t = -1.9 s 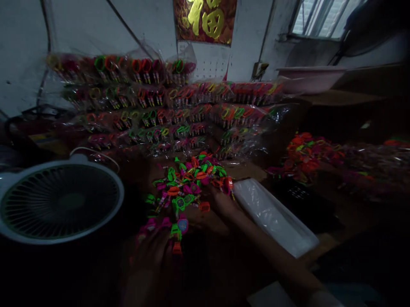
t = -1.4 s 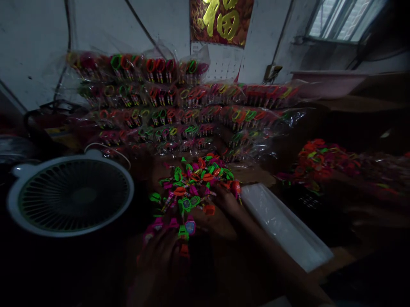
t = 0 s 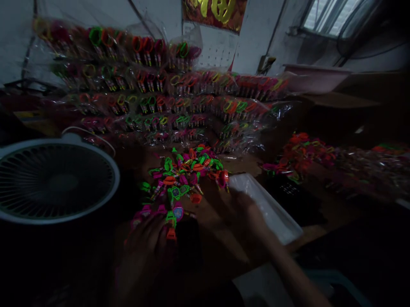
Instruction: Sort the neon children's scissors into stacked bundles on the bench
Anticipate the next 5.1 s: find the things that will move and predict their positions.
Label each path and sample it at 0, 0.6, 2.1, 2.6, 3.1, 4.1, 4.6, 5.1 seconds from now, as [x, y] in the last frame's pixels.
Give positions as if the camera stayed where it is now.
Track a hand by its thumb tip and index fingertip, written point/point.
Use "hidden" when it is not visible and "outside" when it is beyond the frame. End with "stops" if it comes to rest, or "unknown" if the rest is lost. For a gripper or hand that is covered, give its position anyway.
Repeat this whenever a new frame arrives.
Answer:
orange plastic toy with picture face: hidden hidden hidden hidden [211, 190] [187, 231] [182, 232] [176, 237]
right hand: [242, 199]/[238, 189] [210, 206]/[209, 203] [231, 214]/[224, 204] [219, 182]/[221, 172] [207, 199]/[207, 201] [179, 237]/[177, 237] [176, 240]/[169, 239] [199, 190]/[201, 190]

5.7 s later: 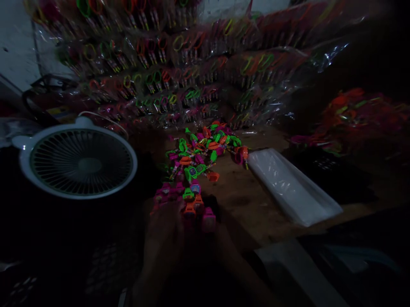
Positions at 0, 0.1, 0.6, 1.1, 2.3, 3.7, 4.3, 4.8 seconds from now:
neon green plastic toy: hidden hidden hidden hidden [235, 173] [208, 230] [195, 232] [195, 232]
left hand: [178, 217]/[183, 203] [181, 220]/[187, 203] [197, 224]/[198, 205] [198, 223]/[201, 209] [198, 221]/[198, 207] [203, 232]/[208, 219] [191, 225]/[198, 221] [189, 219]/[197, 212]
right hand: [198, 228]/[195, 228] [198, 228]/[194, 226] [195, 224]/[190, 222] [192, 227]/[191, 221] [228, 183]/[224, 183] [201, 229]/[192, 228] unknown

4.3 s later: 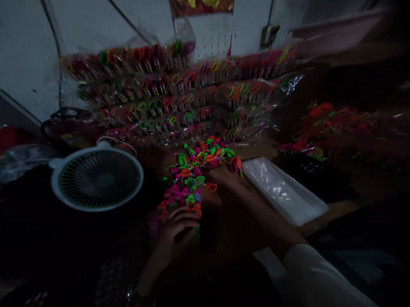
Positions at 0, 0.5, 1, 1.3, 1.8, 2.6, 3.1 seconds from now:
neon green plastic toy: hidden [223, 210] [204, 215] [205, 215] [203, 215] stops
orange plastic toy with picture face: [211, 188] [211, 188] [211, 188] [211, 188] [211, 188] [218, 177] [203, 197]
left hand: [192, 227]/[198, 223] [190, 222]/[197, 214] [195, 229]/[198, 220] [202, 225]/[203, 209] [207, 219]/[209, 208] [194, 213]/[199, 201] [191, 211]/[197, 201]

